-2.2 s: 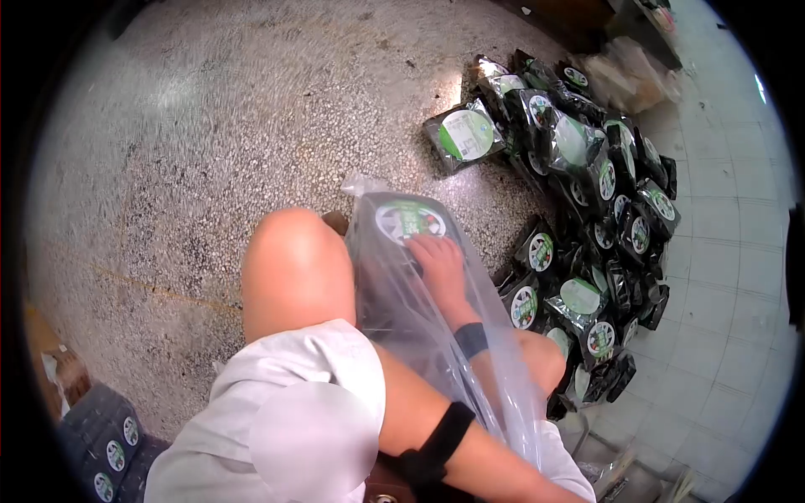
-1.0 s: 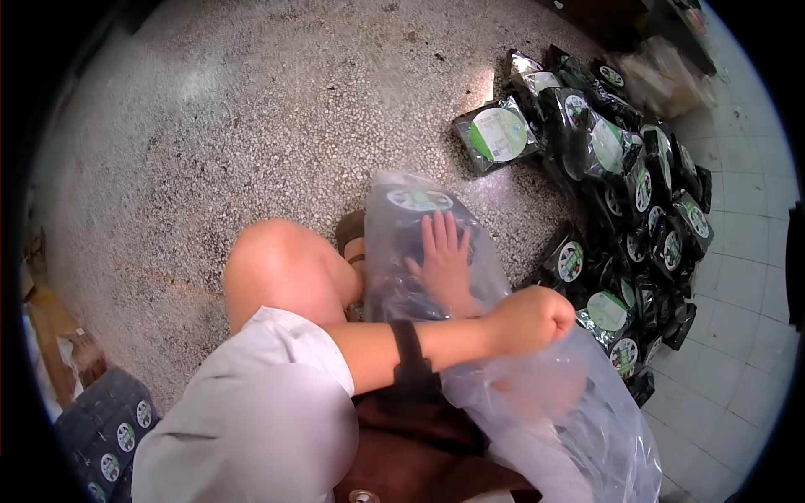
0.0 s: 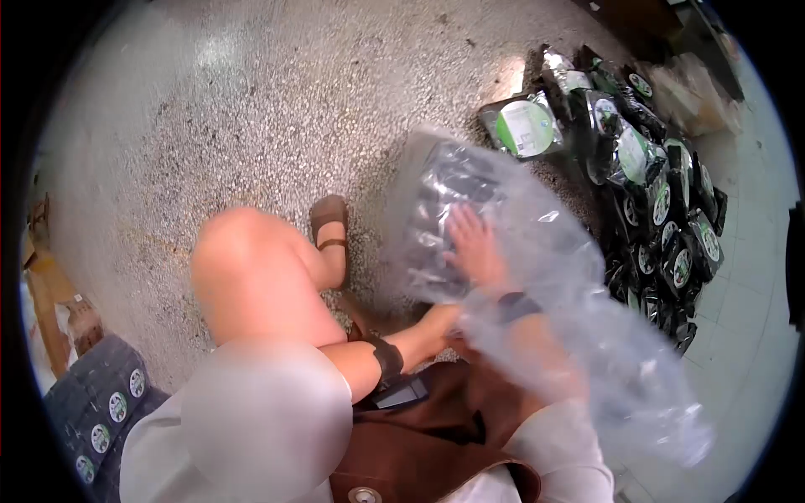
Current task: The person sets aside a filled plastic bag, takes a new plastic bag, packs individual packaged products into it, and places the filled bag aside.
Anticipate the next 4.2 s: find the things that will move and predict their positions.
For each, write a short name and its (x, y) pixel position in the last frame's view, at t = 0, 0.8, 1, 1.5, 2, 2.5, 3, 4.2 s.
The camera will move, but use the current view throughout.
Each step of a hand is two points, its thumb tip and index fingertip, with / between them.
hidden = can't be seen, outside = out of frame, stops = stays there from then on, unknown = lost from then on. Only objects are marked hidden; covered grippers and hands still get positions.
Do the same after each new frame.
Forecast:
large clear plastic bag: (528, 283) (482, 254) (482, 257) (478, 252) (487, 249) (492, 266) (506, 255) (406, 174)
stack of dark seaweed packets: (447, 214) (398, 194) (398, 192) (410, 199) (400, 202) (398, 208) hidden (360, 112)
left hand: (468, 312)/(474, 311) (491, 342)/(496, 353) (490, 358)/(494, 361) (477, 337)/(479, 341) (486, 356)/(489, 359) (484, 366)/(486, 377) (481, 370)/(479, 372) (402, 98)/(406, 72)
right hand: (442, 263)/(444, 222) (414, 260)/(416, 212) (399, 226)/(413, 180) (405, 194)/(421, 151) (410, 279)/(408, 235) (433, 255)/(441, 203) (397, 219)/(404, 172) (421, 198)/(428, 175)

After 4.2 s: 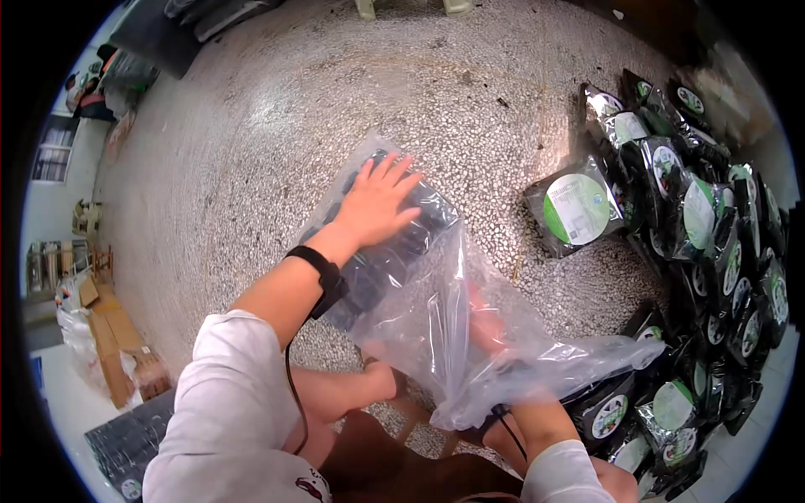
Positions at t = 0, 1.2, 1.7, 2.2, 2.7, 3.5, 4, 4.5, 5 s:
large clear plastic bag: (440, 296) (496, 305) (455, 428) (455, 428) (455, 428) (455, 428) (472, 292) (499, 294) (493, 293)
dark seaweed packet with round green label: hidden hidden hidden hidden hidden hidden (601, 349) (536, 315) (507, 316)
left hand: (415, 224)/(416, 187) (432, 244)/(445, 211) unknown
right hand: (462, 312)/(470, 285) (631, 490)/(637, 475) unknown

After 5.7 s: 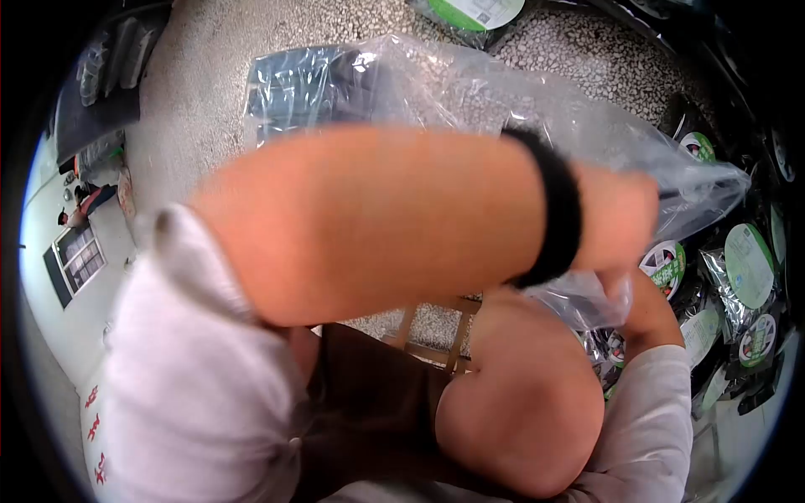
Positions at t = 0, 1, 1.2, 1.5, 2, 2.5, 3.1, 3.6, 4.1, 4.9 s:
large clear plastic bag: (465, 107) (385, 141) (415, 166) (457, 181) (440, 195) (397, 190) (390, 184) (384, 159) (419, 171) (465, 183)
dark seaweed packet with round green label: (434, 211) (432, 270) (454, 266) (418, 273) hidden hidden hidden hidden hidden hidden
dark seaweed packet with round green label: hidden hidden hidden (583, 366) (567, 356) (495, 207) (403, 226) (400, 223) (417, 204) (488, 223)
left hand: (604, 277)/(597, 268) (382, 250)/(419, 225) (395, 258)/(419, 235) (397, 262)/(423, 242) (392, 265)/(407, 236) (387, 264)/(410, 222) (354, 293)/(350, 251) (375, 259)/(368, 206) (360, 225)/(368, 184) (427, 257)/(440, 202)
right hand: (491, 245)/(485, 217) (483, 297)/(480, 283) (509, 276)/(503, 267) (637, 369)/(648, 356) (563, 367)/(584, 354) (560, 247)/(557, 213) (441, 234)/(434, 220) (381, 194)/(387, 175) (475, 268)/(469, 244) (651, 295)/(643, 283)

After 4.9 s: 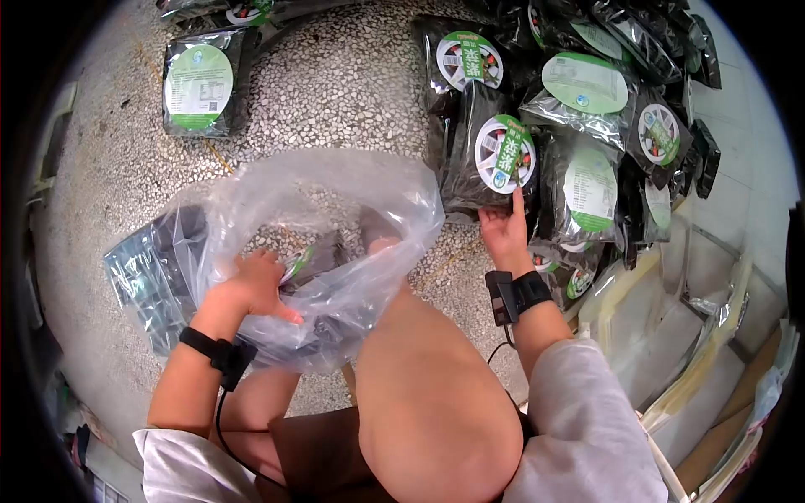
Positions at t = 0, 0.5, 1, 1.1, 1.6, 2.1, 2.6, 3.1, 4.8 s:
large clear plastic bag: (283, 245) (252, 272) (262, 249) (261, 244) (260, 253) (220, 218) (255, 241) (252, 251) (230, 272)
dark seaweed packet with round green label: (496, 153) (346, 236) (291, 246) (291, 242) (290, 247) hidden hidden hidden hidden
dark seaweed packet with round green label: hidden (460, 165) (460, 165) (468, 174) (439, 217) (303, 280) (284, 222) (283, 229) hidden
dark seaweed packet with round green label: (467, 62) (467, 62) (467, 62) (467, 62) (467, 62) (467, 62) (467, 62) (406, 116) (249, 247)
left hand: (293, 324)/(277, 274) (285, 320)/(271, 281) (298, 286)/(281, 245) (296, 281)/(278, 242) (283, 254)/(275, 245) (192, 195)/(229, 193) (301, 226)/(287, 229) (285, 235)/(272, 229) (256, 153)/(257, 158)
right hand: (516, 193)/(502, 191) (372, 201)/(365, 216) (405, 183)/(407, 177) (472, 161)/(489, 146) (469, 228)/(478, 188) (333, 217)/(325, 221) (422, 111)/(410, 117) (444, 125)/(415, 126) (283, 267)/(254, 263)

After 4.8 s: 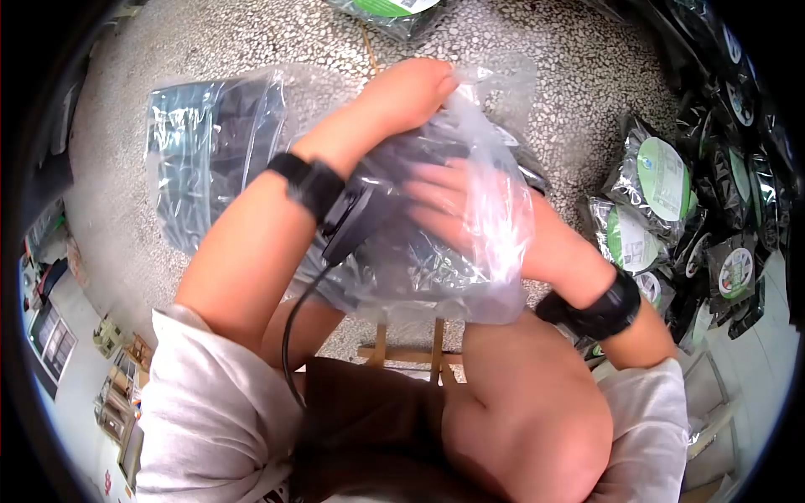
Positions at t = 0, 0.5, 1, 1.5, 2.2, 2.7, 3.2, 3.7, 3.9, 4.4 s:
large clear plastic bag: (352, 189) (370, 178) (390, 190) (331, 162) (336, 137) (345, 133) (281, 117) (266, 95) stops
dark seaweed packet with round green label: (434, 189) (354, 133) hidden hidden hidden hidden hidden hidden hidden hidden
left hand: (456, 82)/(444, 86) (619, 207)/(611, 206) (350, 153)/(357, 97) (423, 161)/(410, 161) (270, 236)/(262, 187) (270, 226)/(267, 185) (214, 229)/(203, 195) outside outside outside
right hand: (452, 228)/(423, 207) (421, 166)/(425, 124) (417, 163)/(424, 117) (392, 163)/(394, 134) (291, 195)/(292, 188) (264, 146)/(268, 143) (428, 313)/(450, 317) outside stops

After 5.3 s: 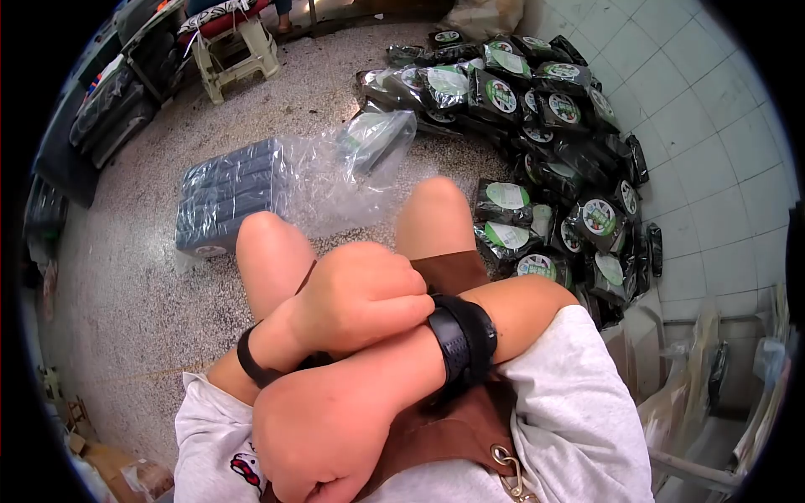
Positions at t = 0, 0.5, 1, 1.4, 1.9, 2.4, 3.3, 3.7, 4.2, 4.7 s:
large clear plastic bag: (296, 186) (296, 186) (296, 186) (296, 186) (306, 194) (298, 204) (270, 228) (297, 212) (313, 207) (299, 242)
dark seaweed packet with round green label: (506, 201) (506, 201) (506, 201) (506, 201) (488, 197) (405, 164) (359, 162) (336, 194) (342, 193) (343, 215)
dark seaweed packet with round green label: (506, 240) (506, 240) (506, 240) (506, 240) (506, 240) (506, 240) (506, 240) (506, 240) (506, 240) (486, 235)
left hand: (411, 318)/(422, 306) (393, 335)/(404, 327) (432, 271)/(451, 254) (376, 179)/(380, 176) (389, 189)/(389, 183) (377, 168)/(374, 178) (341, 222)/(319, 229) (407, 190)/(388, 195) (372, 174)/(369, 167) (343, 208)/(346, 202)
right hand: outside/(324, 479) (314, 475)/(331, 460) (386, 387)/(408, 367) (536, 227)/(542, 234) (499, 195)/(505, 195) (423, 165)/(418, 158) (375, 139)/(375, 148) (362, 184)/(361, 185) (360, 189)/(360, 184) (492, 210)/(502, 199)

